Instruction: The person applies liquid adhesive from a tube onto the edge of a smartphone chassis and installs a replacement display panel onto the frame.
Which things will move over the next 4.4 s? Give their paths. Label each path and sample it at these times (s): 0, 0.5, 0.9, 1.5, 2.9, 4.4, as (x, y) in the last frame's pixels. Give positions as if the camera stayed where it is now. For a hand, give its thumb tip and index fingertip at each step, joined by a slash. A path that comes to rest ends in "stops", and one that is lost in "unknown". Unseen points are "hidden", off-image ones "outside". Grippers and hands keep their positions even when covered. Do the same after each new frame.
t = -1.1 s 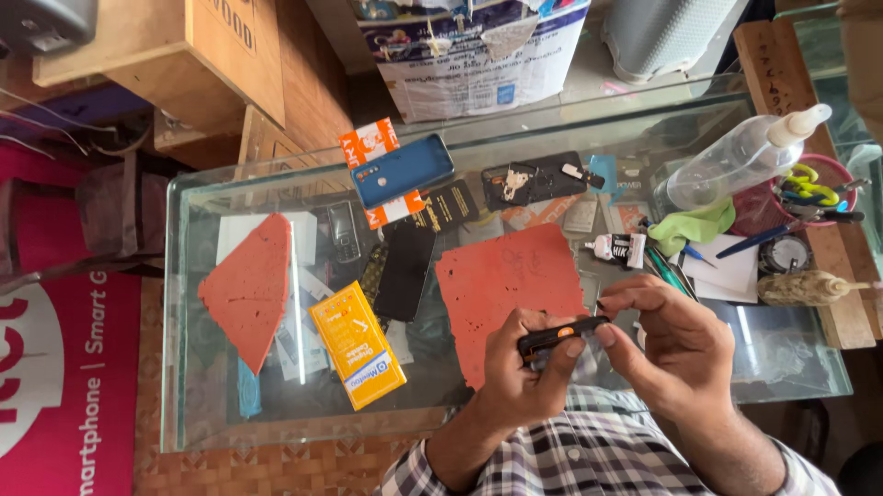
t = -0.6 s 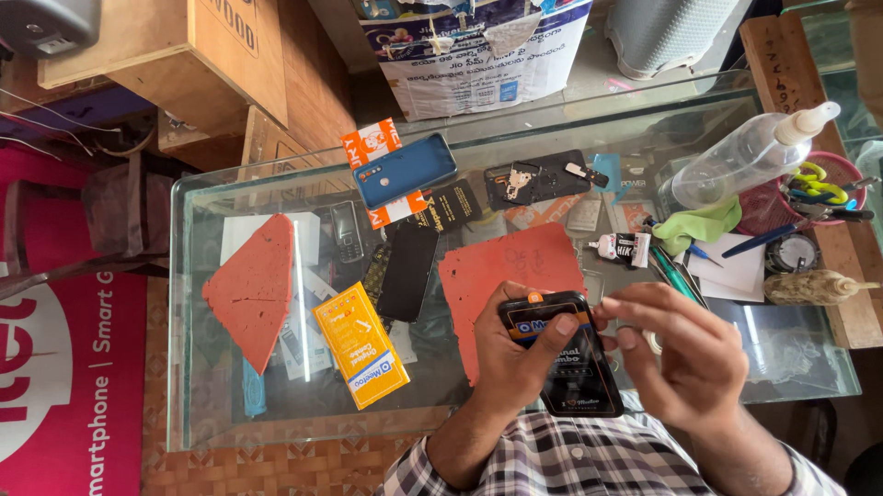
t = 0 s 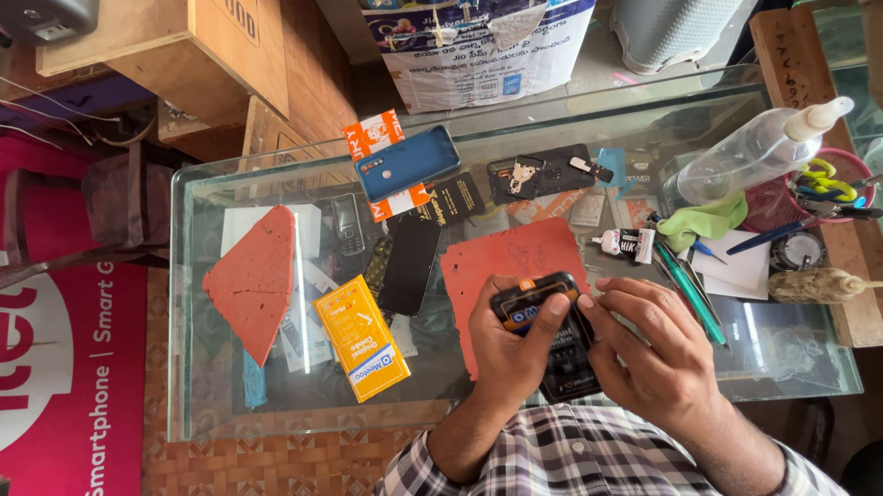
black smartphone with replacement display: (556, 340) (502, 298) (509, 293) (520, 282) (536, 301) (537, 297)
left hand: (557, 302)/(538, 293) (481, 251)/(469, 245) (474, 245)/(475, 240) (484, 243)/(480, 230) (506, 313)/(504, 304) (513, 330)/(508, 315)
right hand: (606, 329)/(587, 298) (599, 354)/(581, 326) (583, 348)/(585, 308) (591, 319)/(591, 308) (588, 318)/(592, 311) (548, 326)/(530, 308)

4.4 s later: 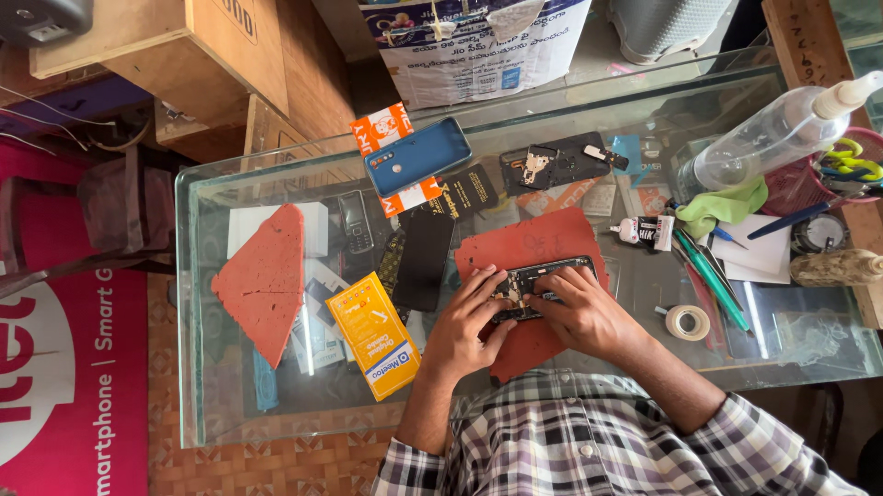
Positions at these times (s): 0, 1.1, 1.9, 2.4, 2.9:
right hand: (547, 317)/(528, 299) (540, 325)/(545, 317) (542, 319)/(524, 305) (543, 316)/(531, 299) (545, 322)/(532, 310)

